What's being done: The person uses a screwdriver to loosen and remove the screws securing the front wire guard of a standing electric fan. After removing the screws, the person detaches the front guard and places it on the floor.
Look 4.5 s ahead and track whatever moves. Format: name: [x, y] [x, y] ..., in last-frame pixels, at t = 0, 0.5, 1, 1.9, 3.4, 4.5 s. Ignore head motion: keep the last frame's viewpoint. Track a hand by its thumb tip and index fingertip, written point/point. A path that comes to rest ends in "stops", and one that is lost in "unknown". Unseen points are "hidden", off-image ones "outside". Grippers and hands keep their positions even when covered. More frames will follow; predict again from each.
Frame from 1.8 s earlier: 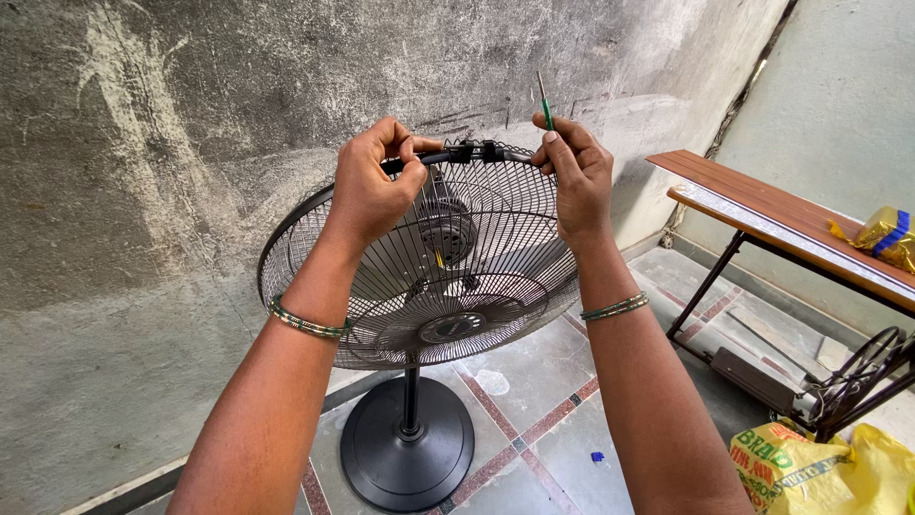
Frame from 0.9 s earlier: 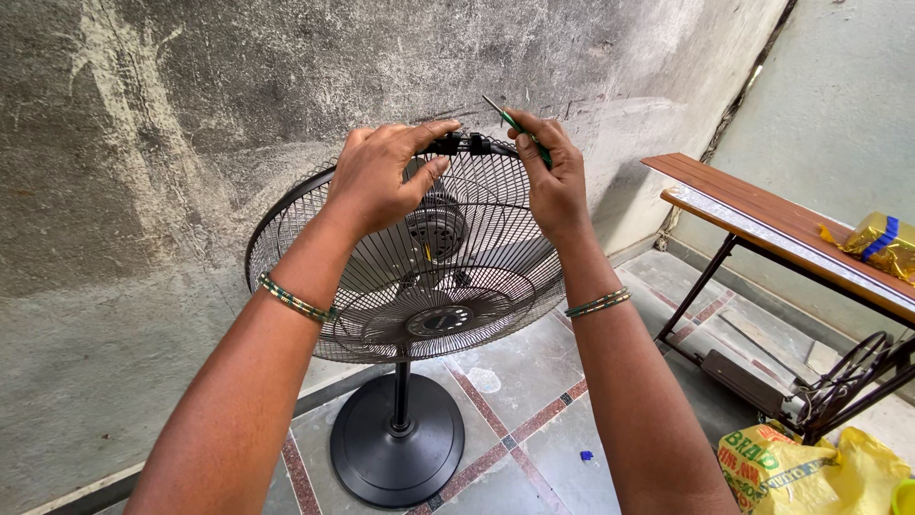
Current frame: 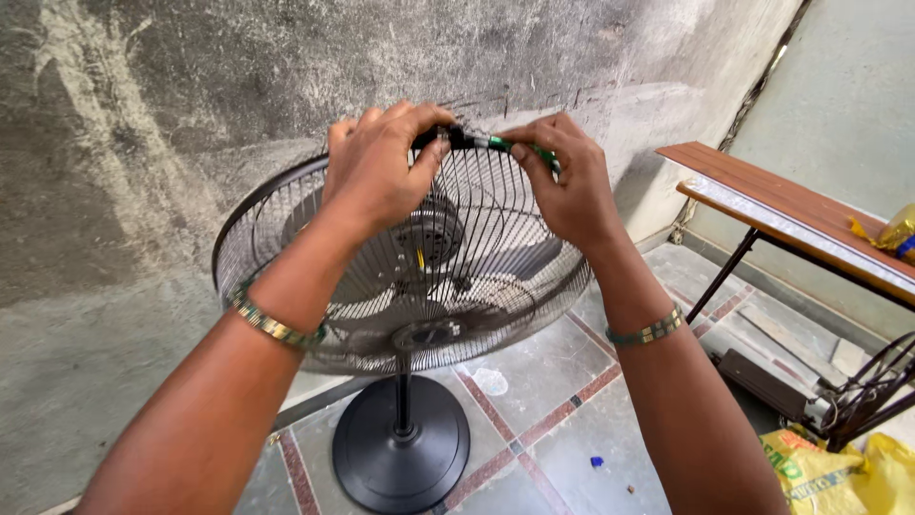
green-handled screwdriver: [509, 146] [507, 140] [513, 151] [507, 172] [507, 194] [495, 191]
left hand: [445, 146]/[450, 128] [451, 158]/[457, 135] [453, 186]/[460, 163] [461, 209]/[471, 181] [471, 198]/[478, 175] [468, 193]/[468, 175]
right hand: [517, 150]/[502, 135] [525, 142]/[510, 133] [531, 160]/[514, 145] [546, 190]/[518, 156] [526, 202]/[539, 190] [492, 184]/[520, 216]

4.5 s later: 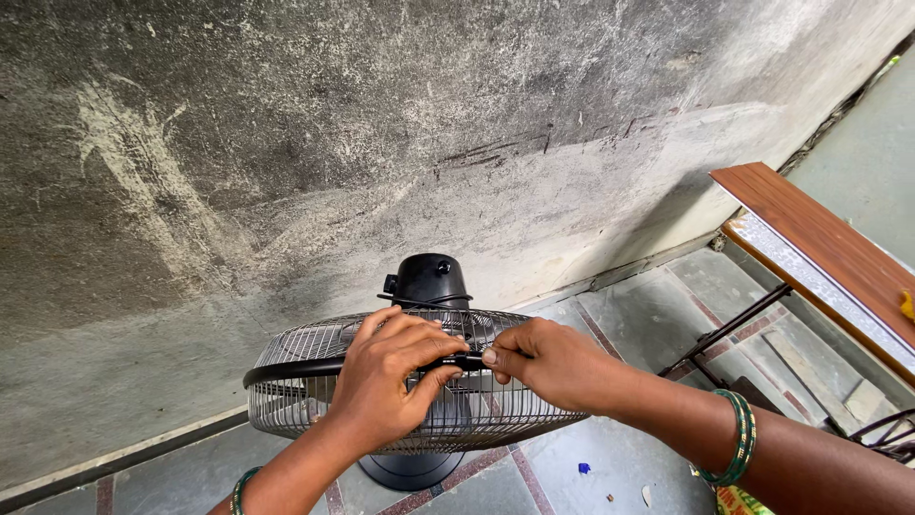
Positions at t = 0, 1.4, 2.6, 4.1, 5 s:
green-handled screwdriver: [486, 358] [508, 355] [469, 369] [436, 366] [438, 374]
left hand: [457, 372]/[461, 348] [458, 372]/[462, 351] [411, 375]/[427, 350] [393, 375]/[409, 352] [392, 386]/[406, 359]
right hand: [483, 357]/[505, 383] [528, 370]/[503, 345] [478, 382]/[471, 368] [463, 383]/[457, 358] [433, 377]/[442, 385]

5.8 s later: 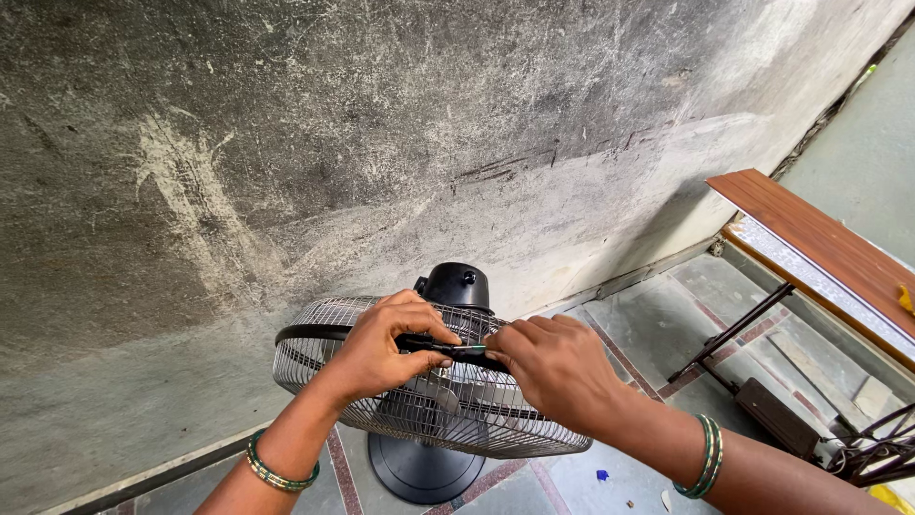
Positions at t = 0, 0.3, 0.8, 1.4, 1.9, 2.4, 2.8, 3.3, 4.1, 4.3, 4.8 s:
green-handled screwdriver: [485, 349] [479, 353] [492, 364] [489, 358] [484, 355] [491, 358] [471, 360] [461, 345] [485, 363] [473, 350] [480, 356]
right hand: [501, 357]/[501, 343] [491, 361]/[492, 348] [489, 375]/[497, 362] [479, 362]/[492, 367] [499, 363]/[499, 349] [483, 361]/[494, 358] [471, 368]/[480, 376] [481, 356]/[470, 345] [473, 372]/[485, 364] [485, 356]/[486, 344] [476, 360]/[483, 350]

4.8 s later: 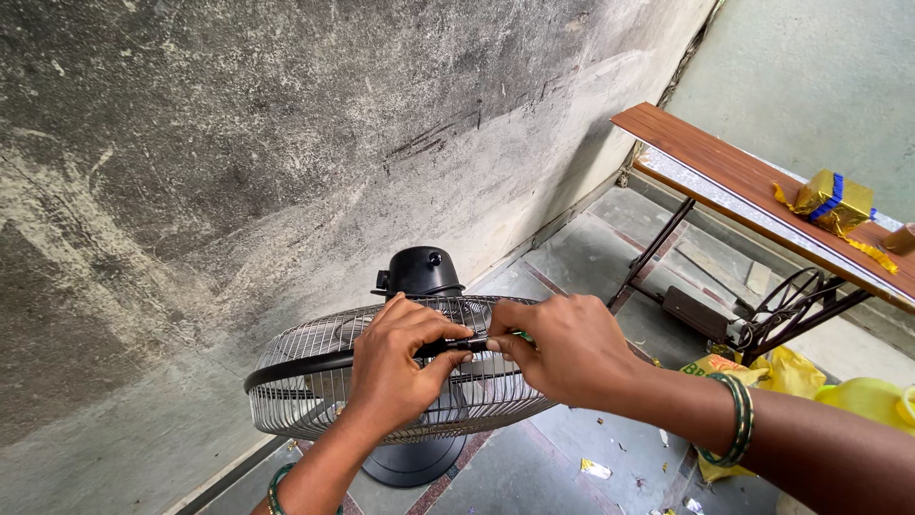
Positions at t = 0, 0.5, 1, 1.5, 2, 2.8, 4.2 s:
left hand: [463, 354]/[463, 334] [467, 351]/[465, 331] [470, 353]/[471, 332] [471, 348]/[469, 329] stops
right hand: [499, 346]/[501, 334] [499, 361]/[500, 358] [522, 353]/[504, 328] [489, 336]/[495, 361] [521, 350]/[518, 334] [496, 334]/[506, 341] [493, 336]/[513, 365]

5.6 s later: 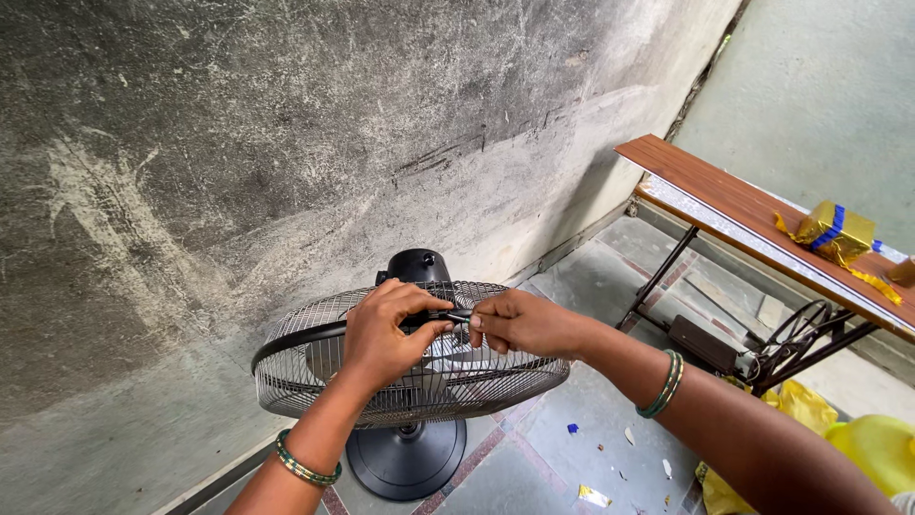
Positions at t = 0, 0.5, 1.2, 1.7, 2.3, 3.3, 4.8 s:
green-handled screwdriver: [472, 319] [469, 316] [472, 308] [477, 306] [495, 312] [468, 318] [454, 318]
left hand: [452, 326]/[448, 307] [454, 330]/[449, 312] [456, 316]/[451, 305] [446, 322]/[443, 299] [431, 324]/[438, 304] [398, 325]/[407, 307] [422, 328]/[422, 310]
right hand: [471, 321]/[478, 349] [482, 315]/[483, 302] [478, 309]/[481, 304] [484, 308]/[489, 306] [498, 320]/[486, 308] [468, 329]/[471, 314] [464, 322]/[470, 331]

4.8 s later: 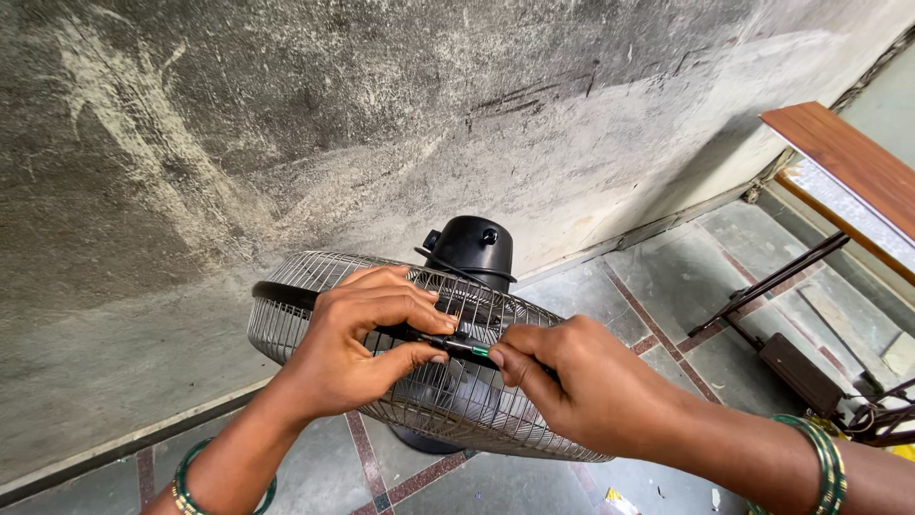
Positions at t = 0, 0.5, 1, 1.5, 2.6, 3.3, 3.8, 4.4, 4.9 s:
green-handled screwdriver: [486, 352] [486, 353] [482, 353] [485, 355] [482, 346] [490, 340] [469, 339] [474, 336] [514, 352]
left hand: [440, 356]/[443, 333] [439, 364]/[442, 332] [445, 359]/[442, 329] [444, 357]/[442, 327] [458, 360]/[448, 333] [454, 358]/[447, 330] [454, 352]/[447, 323] [455, 348]/[447, 319] [445, 347]/[444, 321]
right hand: [498, 364]/[504, 372] [492, 372]/[518, 358] [492, 374]/[504, 362] [483, 374]/[508, 359] [483, 350]/[505, 343] [477, 347]/[499, 357] [479, 345]/[502, 347] [482, 345]/[502, 335] [525, 369]/[506, 335]

